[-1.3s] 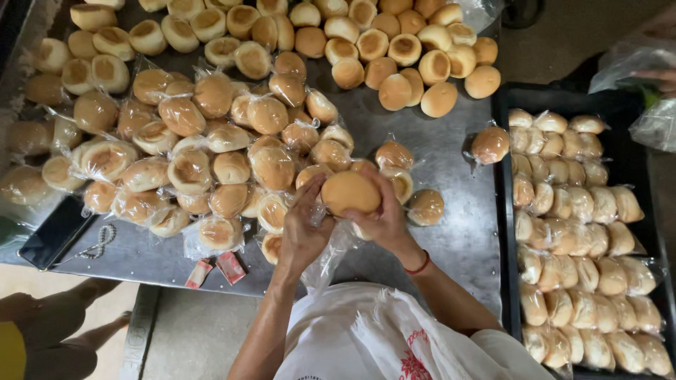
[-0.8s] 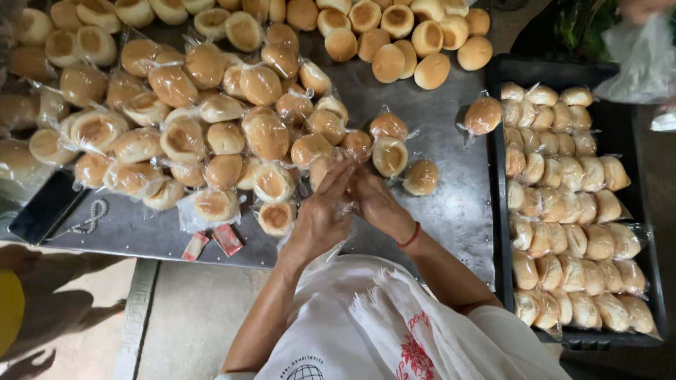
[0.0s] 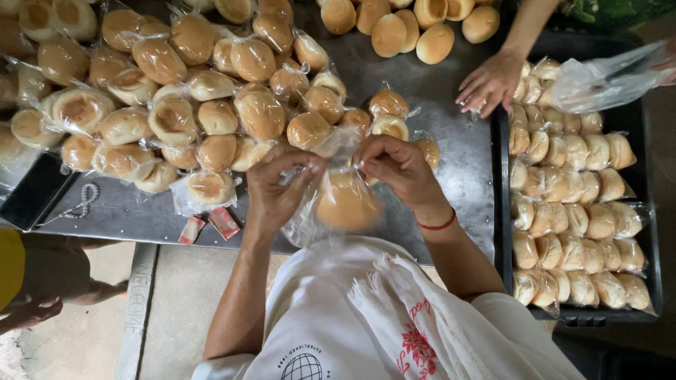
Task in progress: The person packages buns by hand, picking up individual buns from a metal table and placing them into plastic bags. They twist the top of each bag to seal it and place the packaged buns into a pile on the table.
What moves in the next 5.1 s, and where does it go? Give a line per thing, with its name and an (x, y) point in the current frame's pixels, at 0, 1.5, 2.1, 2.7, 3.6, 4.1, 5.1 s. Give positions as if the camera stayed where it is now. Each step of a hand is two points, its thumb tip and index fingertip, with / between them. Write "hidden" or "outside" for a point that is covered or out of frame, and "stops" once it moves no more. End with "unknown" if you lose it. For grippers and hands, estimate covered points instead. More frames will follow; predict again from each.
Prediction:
golden bun: (346, 204) (361, 138) (391, 117) hidden hidden hidden hidden
golden bun: (338, 15) (338, 15) (338, 15) (338, 15) (338, 15) outside (333, 166)
bunch of clear plastic bags: (303, 220) (281, 211) (298, 225) (325, 221) (306, 226) (272, 186) (314, 226)
clear plastic bag: (344, 190) (371, 136) (391, 117) hidden hidden hidden hidden
clear plastic bag: hidden hidden (370, 200) (354, 203) (302, 197) (317, 183) (319, 174)
left hand: (318, 165)/(318, 157) (262, 148)/(262, 144) (303, 165)/(305, 165) (329, 174)/(326, 173) (290, 183)/(286, 165) (266, 165)/(267, 152) (323, 176)/(319, 141)
right hand: (364, 165)/(361, 163) (382, 127)/(390, 111) (362, 148)/(358, 148) (341, 156)/(349, 147) (305, 184)/(310, 167) (338, 31)/outside (334, 182)/(328, 141)

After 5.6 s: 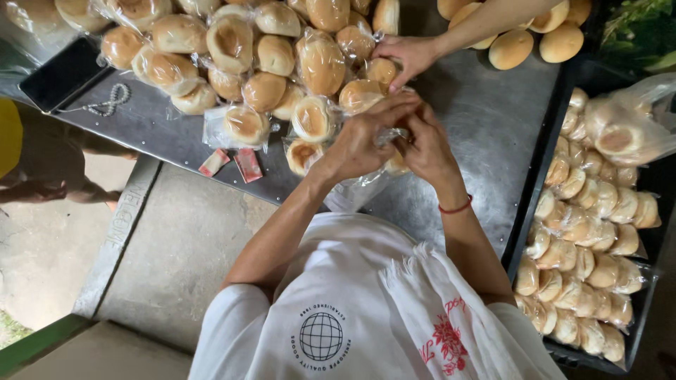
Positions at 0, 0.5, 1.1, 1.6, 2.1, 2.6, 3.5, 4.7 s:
golden bun: (395, 142) (394, 164) (407, 82) (430, 95) (451, 107) (471, 118) (471, 87) (471, 87)
golden bun: (467, 21) (467, 21) (467, 21) (467, 21) (467, 21) (467, 21) (467, 21) (412, 63)
bunch of clear plastic bags: (354, 190) (331, 164) (371, 170) (367, 178) (363, 186) (355, 157) (370, 171) (377, 111)
clear plastic bag: (387, 153) (393, 155) (401, 88) (402, 130) (387, 128) (471, 118) (471, 87) (471, 87)
clear plastic bag: hidden hidden hidden hidden hidden hidden (391, 134) (380, 92)
left hand: (391, 143)/(416, 102) (382, 113)/(383, 100) (391, 102)/(397, 106) (396, 131)/(406, 115) (393, 123)/(393, 117) (349, 79)/(351, 77) (387, 121)/(382, 109) (379, 100)/(370, 67)
right hand: (396, 133)/(400, 117) (417, 128)/(414, 135) (402, 128)/(403, 123) (416, 116)/(414, 118) (401, 129)/(404, 116) (424, 126)/(426, 117) (412, 106)/(410, 108) (425, 74)/(433, 47)

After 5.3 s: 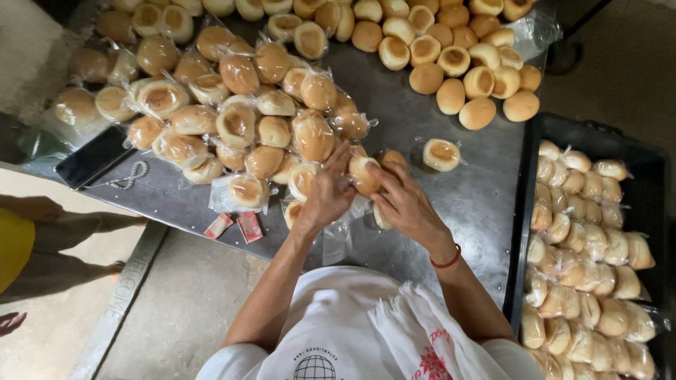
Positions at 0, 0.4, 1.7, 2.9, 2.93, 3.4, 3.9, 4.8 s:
golden bun: (364, 175) (374, 190) (384, 201) (430, 141) (431, 141) (444, 152) (444, 116) (444, 116)
bunch of clear plastic bags: (338, 234) (347, 220) (356, 216) (312, 225) (312, 229) (364, 238) (364, 241) (355, 229)
clear plastic bag: (357, 190) (373, 187) (384, 196) (432, 141) (432, 141) (446, 152) (444, 116) (444, 116)
clear plastic bag: hidden hidden hidden hidden hidden hidden (375, 179) (393, 201)
left hand: (356, 185)/(354, 149) (355, 188)/(356, 165) (377, 176)/(381, 165) (329, 164)/(325, 150) (336, 171)/(331, 153) (396, 185)/(401, 186) (367, 178)/(375, 172) (379, 169)/(383, 171)
right hand: (373, 197)/(375, 162) (401, 191)/(402, 186) (390, 171)/(388, 170) (460, 144)/(455, 141) (465, 142)/(459, 139) (486, 142)/(481, 143) (385, 182)/(385, 178) (394, 195)/(394, 195)

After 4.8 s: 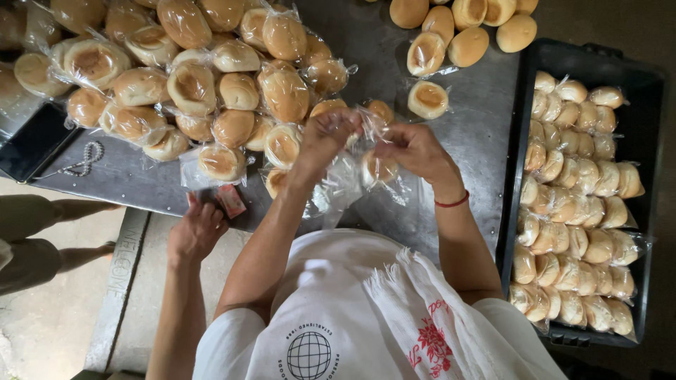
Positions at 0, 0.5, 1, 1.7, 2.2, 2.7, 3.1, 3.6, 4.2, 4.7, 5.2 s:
golden bun: (468, 46) (468, 46) (468, 46) (467, 48) (348, 115) (340, 149) (335, 179) (338, 164) (349, 180) (348, 159) (392, 125)
bunch of clear plastic bags: (338, 188) (365, 199) (354, 196) (337, 165) (309, 197) (304, 206) (287, 201) (313, 210) (315, 211) (330, 216) (329, 203)
clear plastic bag: (376, 153) (377, 102) (371, 154) (340, 129) (325, 146) (340, 149) (342, 166) (343, 156) (352, 173) (351, 150) (392, 125)
left hand: (357, 118)/(362, 121) (362, 144)/(365, 136) (357, 158)/(359, 153) (340, 126)/(337, 103) (330, 144)/(323, 109) (334, 165)/(332, 125) (321, 157)/(328, 140) (324, 138)/(321, 130) (342, 157)/(344, 144) (342, 145)/(338, 133) (338, 143)/(335, 124)
right hand: (376, 147)/(377, 146) (394, 85)/(387, 93) (387, 124)/(388, 112) (466, 55)/(491, 44) (352, 131)/(372, 86) (346, 172)/(339, 135) (374, 166)/(368, 160) (364, 139)/(365, 133) (360, 143)/(356, 141) (355, 141)/(356, 139) (341, 162)/(337, 159)

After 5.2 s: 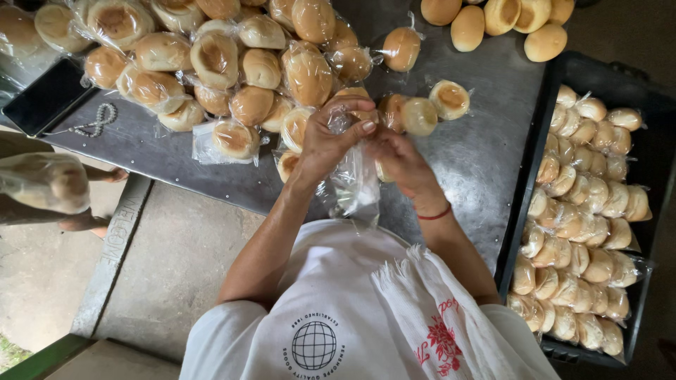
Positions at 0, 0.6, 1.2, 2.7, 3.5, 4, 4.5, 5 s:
golden bun: (418, 116) (464, 123) stops
golden bun: (467, 28) (467, 28) (467, 28) (467, 28) (409, 90) (395, 130) (372, 77) (354, 98)
bunch of clear plastic bags: (354, 185) (362, 195) (363, 185) (387, 139) (377, 137) (354, 179) (343, 159) (341, 181)
clear plastic bag: (416, 116) (464, 123) stops
clear plastic bag: hidden (381, 155) (381, 151) (392, 134) (376, 125) (391, 133) (372, 89) (359, 101)
left hand: (372, 124)/(370, 105) (375, 132)/(375, 128) (372, 128)/(380, 127) (384, 111)/(380, 95) (387, 111)/(385, 59) (397, 145)/(411, 98) (362, 110)/(363, 98) (369, 119)/(375, 118)
right hand: (366, 146)/(362, 142) (389, 126)/(396, 123) (391, 127)/(399, 123) (468, 60)/(482, 64) (407, 107)/(428, 66) (389, 134)/(390, 103) (421, 116)/(423, 113) (381, 133)/(380, 128)

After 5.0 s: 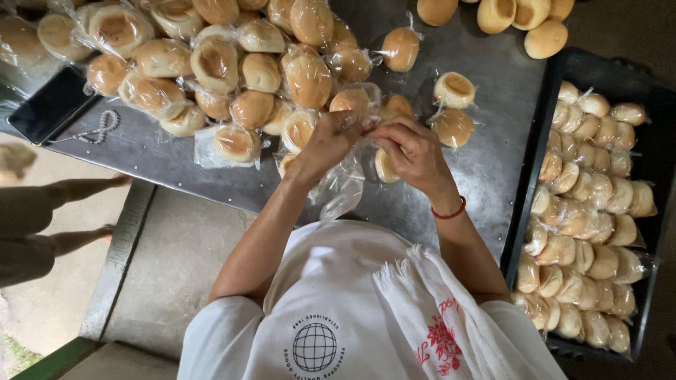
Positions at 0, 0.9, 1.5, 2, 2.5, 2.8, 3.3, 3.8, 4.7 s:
golden bun: (352, 106) (378, 108) (397, 110) (419, 124) (437, 136) (437, 136) (437, 136) (437, 136) hidden
golden bun: (436, 8) (436, 8) (436, 8) (436, 8) (436, 8) (436, 8) (423, 15) (380, 94) (372, 168)
bunch of clear plastic bags: (340, 188) (346, 190) (341, 176) (323, 180) (353, 189) (353, 170) (336, 155) (333, 171) (311, 174)
clear plastic bag: (357, 108) (376, 119) (393, 110) (416, 124) (437, 136) (437, 136) (437, 136) (437, 136) hidden
clear plastic bag: hidden hidden hidden (380, 122) (380, 132) (360, 120) (338, 103) (355, 122) (371, 156)
left hand: (366, 126)/(373, 125) (374, 128)/(374, 120) (354, 121)/(357, 111) (343, 109)/(353, 103) (372, 137)/(373, 134) (360, 124)/(351, 101) (341, 103)/(332, 72) (358, 119)/(358, 66) (352, 129)/(360, 117)
right hand: (378, 140)/(377, 135) (384, 137)/(388, 121) (373, 137)/(397, 92) (412, 108)/(406, 127) (387, 130)/(393, 126) (437, 48)/(435, 46) (423, 20)/(439, 16) (370, 125)/(385, 80) (393, 121)/(392, 123)

